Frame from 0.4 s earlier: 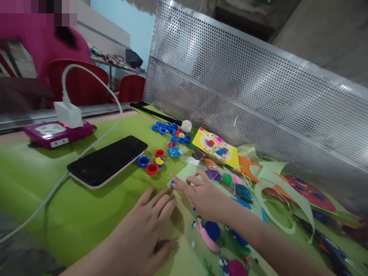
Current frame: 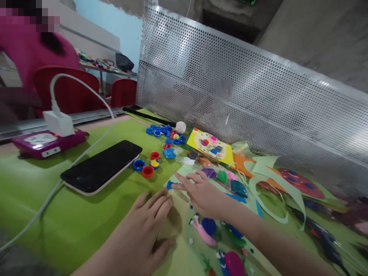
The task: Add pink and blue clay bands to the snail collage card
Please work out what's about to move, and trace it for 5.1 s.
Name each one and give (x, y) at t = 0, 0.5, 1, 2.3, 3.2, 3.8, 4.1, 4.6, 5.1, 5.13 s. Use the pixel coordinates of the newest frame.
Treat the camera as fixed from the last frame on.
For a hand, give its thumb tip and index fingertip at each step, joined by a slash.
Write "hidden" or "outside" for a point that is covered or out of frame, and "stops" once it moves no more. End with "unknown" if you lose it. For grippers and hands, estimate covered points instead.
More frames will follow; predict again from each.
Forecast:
blue clay strip: (170, 185) (168, 184) (171, 185) (169, 185) (175, 185) (176, 183) (179, 184) (182, 185) stops
right hand: (190, 197)/(173, 175) (187, 196)/(170, 178) (181, 192)/(170, 171) (183, 192)/(167, 174) (197, 197)/(179, 175) (194, 193)/(179, 175) (203, 193)/(186, 176) (209, 193)/(189, 174) (210, 194)/(193, 176) (211, 193)/(194, 176)

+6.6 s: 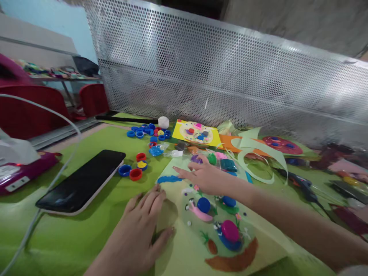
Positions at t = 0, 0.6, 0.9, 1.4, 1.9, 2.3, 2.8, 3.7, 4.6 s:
blue clay strip: (171, 179) (172, 179) (171, 178) (172, 178) (170, 179) (173, 179) (170, 179) (163, 180) (168, 179)
right hand: (197, 178)/(175, 168) (189, 179)/(168, 165) (195, 178)/(172, 166) (195, 182)/(176, 164) (195, 182)/(174, 169) (197, 181)/(178, 162) (195, 185)/(175, 166) (185, 184)/(164, 171) (193, 182)/(170, 167)

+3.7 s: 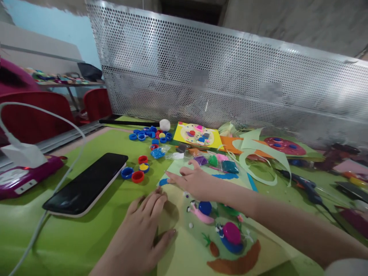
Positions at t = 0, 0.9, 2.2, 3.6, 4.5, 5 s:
blue clay strip: (165, 182) (170, 181) (170, 182) (174, 181) stops
right hand: (187, 186)/(166, 173) (195, 184)/(172, 169) (189, 184)/(169, 170) (203, 181)/(182, 170) (196, 184)/(171, 172) (203, 182)/(182, 167)

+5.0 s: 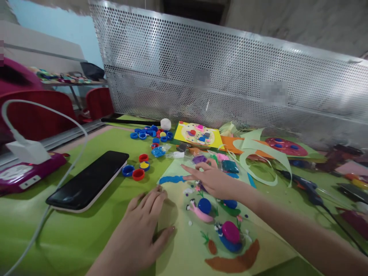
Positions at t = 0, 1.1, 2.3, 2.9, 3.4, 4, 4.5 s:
blue clay strip: (174, 179) (171, 180) (172, 180) (177, 179) (175, 181) (184, 177) (184, 177)
left hand: (173, 226)/(170, 197) (172, 226)/(169, 198) (172, 226)/(169, 198) (171, 226)/(169, 196) (171, 225)/(169, 197) (164, 189)/(156, 171) (188, 166)/(184, 157)
right hand: (203, 180)/(182, 166) (195, 188)/(173, 169) (198, 182)/(174, 168) (211, 180)/(189, 167) (195, 178)/(175, 164) (208, 175)/(195, 165) (216, 176)/(204, 165)

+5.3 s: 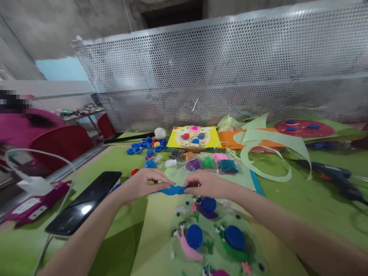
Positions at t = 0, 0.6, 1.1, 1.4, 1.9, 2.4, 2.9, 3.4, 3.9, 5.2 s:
left hand: (170, 185)/(173, 188) (176, 185)/(175, 175) (173, 186)/(175, 174) (169, 180)/(172, 169) (171, 187)/(171, 168) (171, 183)/(170, 169) (169, 177)/(168, 168) (168, 176)/(169, 168) (165, 184)/(165, 167) (166, 181)/(165, 173)

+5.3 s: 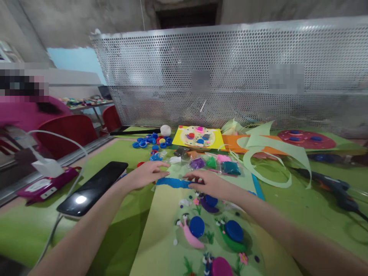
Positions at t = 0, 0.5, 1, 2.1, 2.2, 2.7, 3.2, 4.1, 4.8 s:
pale green snail collage card: (211, 236) (210, 234) (209, 233) (204, 228) (204, 228) (204, 228) (207, 229) stops
left hand: (171, 172)/(170, 167) (175, 194)/(179, 178) (169, 199)/(178, 179) unknown
right hand: (188, 187)/(182, 179) (187, 191)/(183, 187) (184, 188)/(175, 177) (171, 183)/(172, 180) (170, 179)/(174, 180) (174, 176)/(174, 179) (181, 176)/(178, 179) (179, 182)/(180, 185) (178, 183)/(182, 186)

